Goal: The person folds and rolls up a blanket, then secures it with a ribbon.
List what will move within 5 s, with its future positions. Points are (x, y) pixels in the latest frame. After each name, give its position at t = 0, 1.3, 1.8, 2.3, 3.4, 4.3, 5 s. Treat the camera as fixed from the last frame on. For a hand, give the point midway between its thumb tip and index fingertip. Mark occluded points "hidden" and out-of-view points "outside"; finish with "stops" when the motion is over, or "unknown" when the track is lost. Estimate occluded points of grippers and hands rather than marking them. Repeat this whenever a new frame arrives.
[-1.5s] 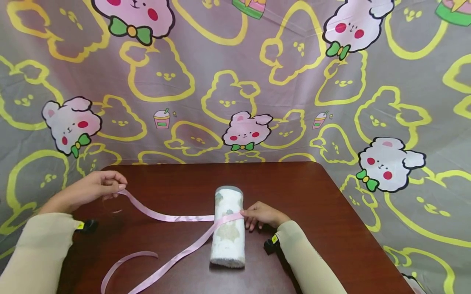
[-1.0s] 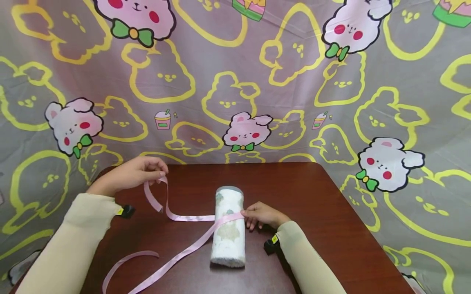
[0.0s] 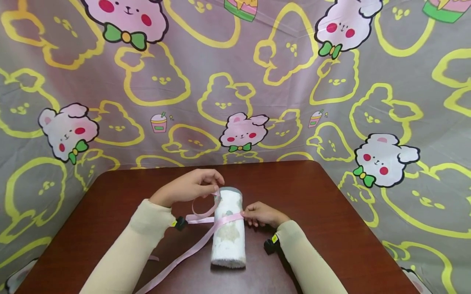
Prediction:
left hand: (220, 188) (224, 198) (216, 208) (216, 210) (216, 210) (214, 230) (221, 228)
right hand: (245, 219) (244, 219) (241, 225) (257, 231) (308, 243) (247, 227) (239, 227)

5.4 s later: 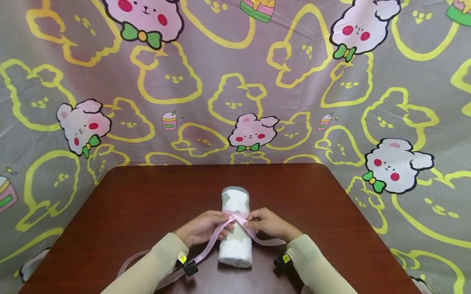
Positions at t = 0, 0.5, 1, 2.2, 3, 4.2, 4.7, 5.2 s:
right hand: (245, 227) (243, 224) (245, 229) (244, 225) (245, 226) (237, 208) (240, 201) (246, 197)

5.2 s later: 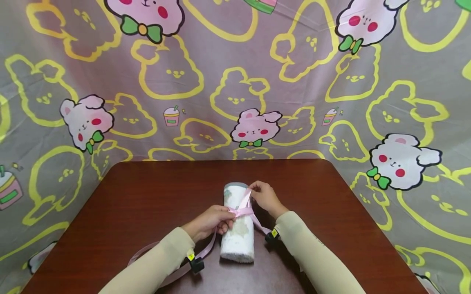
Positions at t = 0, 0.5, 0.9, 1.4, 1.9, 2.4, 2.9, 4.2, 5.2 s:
left hand: (235, 220) (234, 219) (235, 220) (234, 219) (234, 219) (234, 219) (234, 219) (223, 215) (219, 213)
right hand: (248, 193) (247, 196) (253, 180) (267, 167) (285, 166) (307, 182) (298, 201) (283, 209) (250, 203)

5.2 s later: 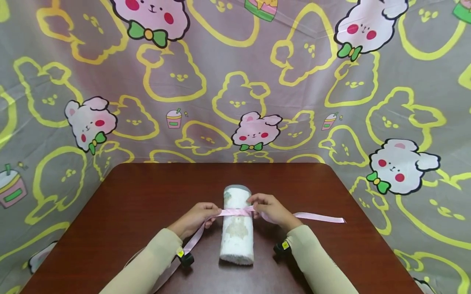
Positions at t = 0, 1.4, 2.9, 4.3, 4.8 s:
left hand: (219, 215) (201, 215) (190, 219) (211, 215) (205, 220)
right hand: (250, 205) (280, 210) (289, 214) (267, 216) (270, 209)

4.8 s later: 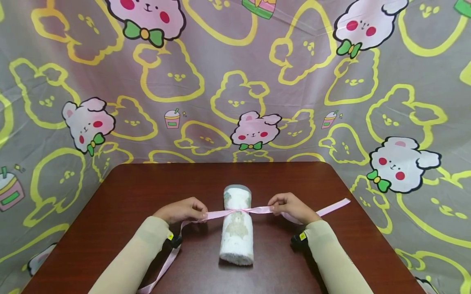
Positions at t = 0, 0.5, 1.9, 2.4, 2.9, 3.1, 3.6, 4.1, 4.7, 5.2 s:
left hand: (204, 220) (208, 213) (225, 199) (231, 199) (232, 198) (232, 197) (231, 198) (233, 202) stops
right hand: (270, 209) (271, 211) (270, 212) (271, 212) (272, 215) (277, 217) (283, 213) (293, 199) (310, 176) (316, 153)

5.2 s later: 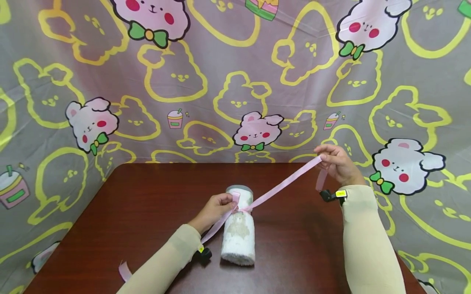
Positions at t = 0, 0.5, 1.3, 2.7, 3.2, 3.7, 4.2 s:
right hand: (319, 154) (308, 153) (248, 141) (193, 175) (213, 179) (237, 185) (237, 199)

